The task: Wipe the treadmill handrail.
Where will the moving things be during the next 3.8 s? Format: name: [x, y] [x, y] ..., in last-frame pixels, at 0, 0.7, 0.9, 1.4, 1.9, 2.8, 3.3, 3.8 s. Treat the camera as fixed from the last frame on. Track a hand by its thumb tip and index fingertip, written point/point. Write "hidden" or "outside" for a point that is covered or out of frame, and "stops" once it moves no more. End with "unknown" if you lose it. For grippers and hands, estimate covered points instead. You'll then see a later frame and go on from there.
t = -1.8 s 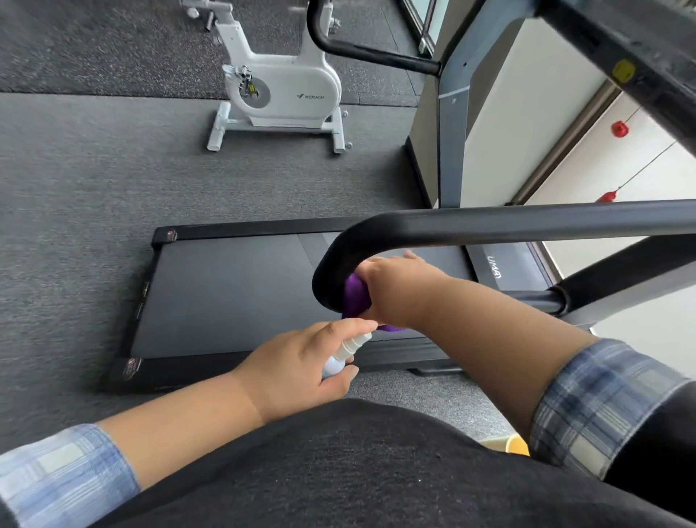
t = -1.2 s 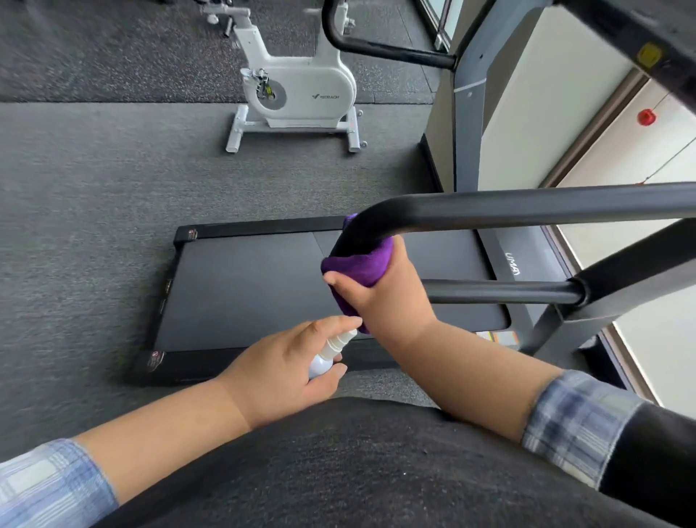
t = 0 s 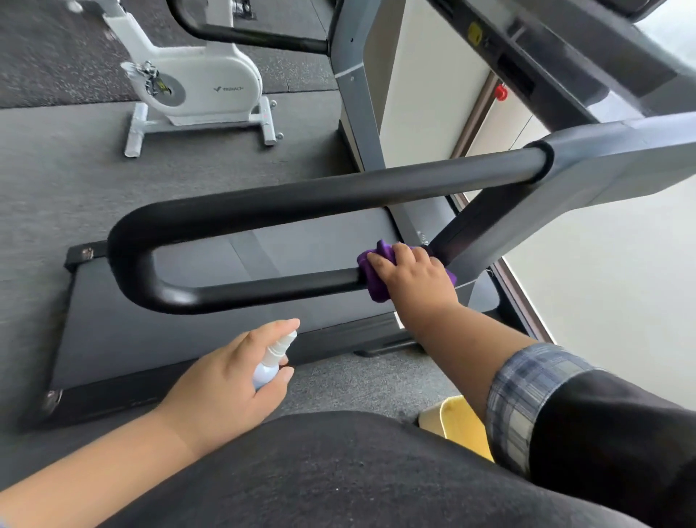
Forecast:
purple cloth: [381, 271] [336, 270] [337, 282] [260, 293] [204, 293] [373, 274] [190, 302] [245, 301]
small white spray bottle: [271, 363] [295, 391] [307, 382] [232, 401] [138, 403] [295, 372] [213, 466] [207, 448]
left hand: [287, 377]/[295, 325] [310, 398]/[306, 343] [327, 387]/[315, 334] [249, 409]/[241, 353] [157, 416]/[169, 370] [310, 380]/[320, 331] [241, 455]/[224, 403] [233, 438]/[208, 385]
right hand: [402, 296]/[376, 250] [298, 310]/[289, 257] [340, 314]/[328, 259] [265, 328]/[255, 275] [191, 326]/[193, 277] [360, 282]/[364, 252] [177, 299]/[173, 256] [238, 313]/[221, 271]

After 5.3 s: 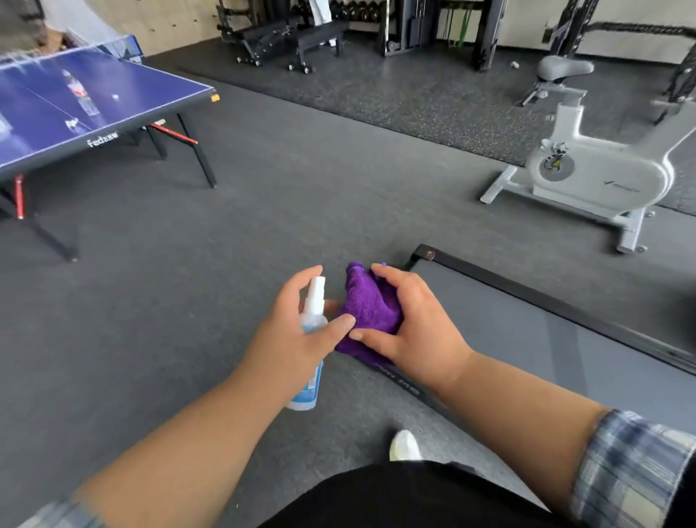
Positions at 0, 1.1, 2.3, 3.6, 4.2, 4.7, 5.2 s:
purple cloth: [371, 314] [295, 143] [404, 74] [599, 71] outside outside outside
small white spray bottle: [310, 346] [262, 127] [394, 77] [604, 51] outside outside outside
left hand: [352, 323]/[327, 271] [278, 124]/[275, 101] [410, 66]/[413, 64] [604, 61]/[625, 39] outside outside outside
right hand: [350, 336]/[371, 267] [290, 131]/[304, 131] [400, 78]/[407, 64] [603, 64]/[609, 74] outside outside outside

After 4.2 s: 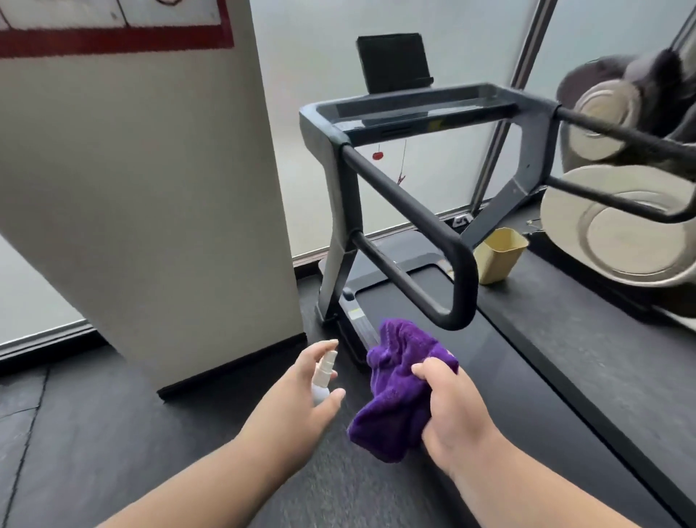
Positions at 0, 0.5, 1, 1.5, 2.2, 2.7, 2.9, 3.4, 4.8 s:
purple cloth: [397, 388] [401, 260] [374, 194] [465, 196] [435, 227] [382, 188] [395, 201] [358, 167] [356, 175]
small white spray bottle: [322, 383] [360, 237] [333, 176] [368, 195] [393, 201] [357, 215] [336, 192] [317, 164] [299, 151]
left hand: [342, 393]/[341, 345] [376, 250]/[374, 218] [344, 191]/[348, 161] [371, 213]/[387, 183] [404, 215]/[412, 178] [370, 225]/[370, 190] [349, 199]/[345, 169] [328, 170]/[326, 141] [308, 159]/[310, 132]
right hand: [411, 373]/[394, 346] [408, 253]/[391, 236] [378, 173]/[381, 191] [442, 208]/[490, 179] [418, 234]/[457, 215] [371, 192]/[401, 177] [381, 192]/[409, 192] [348, 173]/[376, 160] [338, 157]/[371, 161]

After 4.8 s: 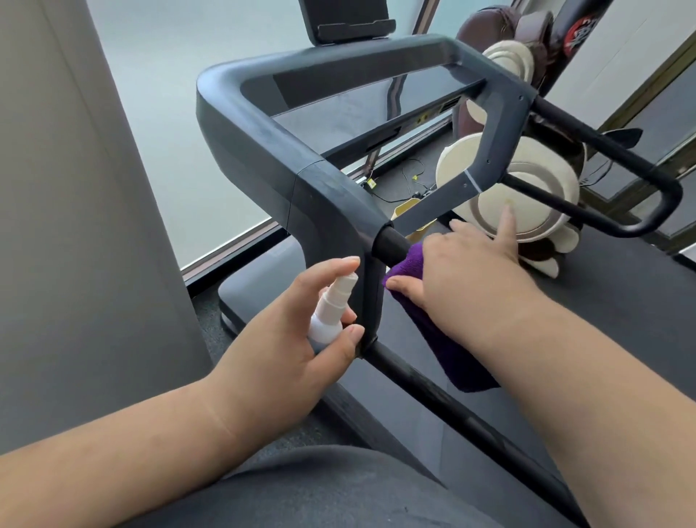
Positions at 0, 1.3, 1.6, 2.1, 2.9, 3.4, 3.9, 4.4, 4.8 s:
purple cloth: [424, 305] [407, 270] [397, 257] [391, 256] [376, 238] [440, 292] [430, 283] [376, 245] [399, 260]
small white spray bottle: [329, 316] [346, 303] [355, 302] [359, 319] [375, 364] [360, 373] [410, 355] [364, 379] [456, 426]
left hand: [358, 331]/[360, 262] [373, 317]/[378, 249] [380, 317]/[386, 247] [384, 334]/[394, 267] [395, 389]/[411, 316] [382, 397]/[398, 325] [426, 374]/[456, 312] [387, 402]/[412, 333] [476, 453]/[504, 374]
right hand: [381, 269]/[428, 256] [381, 287]/[423, 220] [375, 260]/[410, 223] [355, 247]/[392, 221] [351, 244]/[397, 221] [420, 306]/[455, 281] [419, 307]/[454, 279] [382, 258]/[396, 224] [416, 283]/[429, 242]

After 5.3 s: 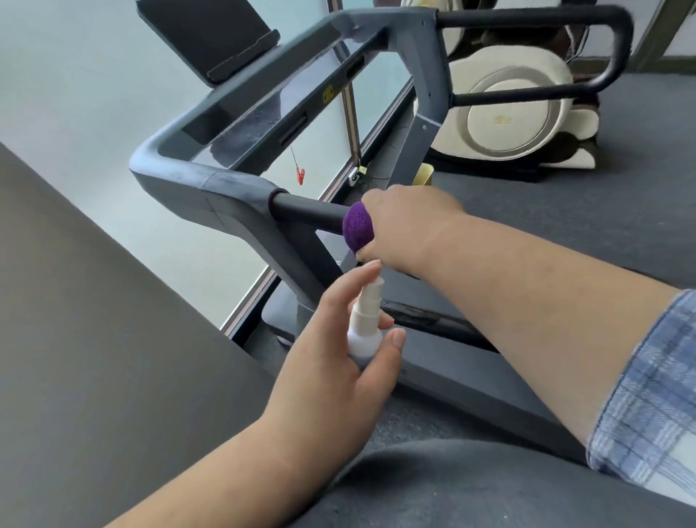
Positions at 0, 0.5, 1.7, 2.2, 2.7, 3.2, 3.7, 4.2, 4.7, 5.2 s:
purple cloth: [359, 226] [496, 259] [637, 294] [631, 298] [657, 322] [561, 280] [443, 256] [315, 223] [282, 214] [319, 220]
small white spray bottle: [365, 328] [668, 413] outside outside outside outside [569, 382] [334, 320] [275, 313] [348, 333]
left hand: [398, 339]/[385, 274] outside outside outside outside outside [601, 388]/[578, 318] [363, 325]/[339, 268] [302, 320]/[285, 267] [379, 347]/[368, 287]
right hand: [359, 247]/[376, 216] [488, 280]/[488, 221] [621, 311]/[630, 238] [612, 316]/[619, 250] [641, 348]/[637, 265] [553, 307]/[567, 254] [452, 268]/[459, 224] [312, 242]/[329, 195] [279, 235]/[294, 185] [313, 244]/[339, 202]

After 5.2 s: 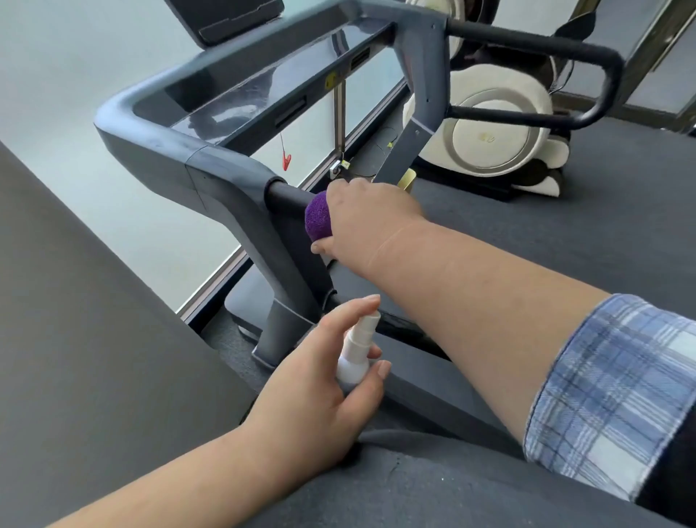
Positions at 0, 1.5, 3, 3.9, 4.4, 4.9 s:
purple cloth: [320, 218] [656, 419] [665, 415] [549, 396] outside [684, 313]
small white spray bottle: [356, 355] outside [359, 212] [428, 220] [513, 297] [648, 442]
left hand: [386, 373]/[385, 307] [690, 429]/outside [379, 238]/[381, 182] [435, 244]/[453, 195] [534, 326]/[554, 256] [669, 472]/outside
right hand: [310, 244]/[343, 201] [663, 421]/[645, 354] [664, 449]/[637, 333] [528, 415]/[535, 334] outside [692, 307]/[693, 227]

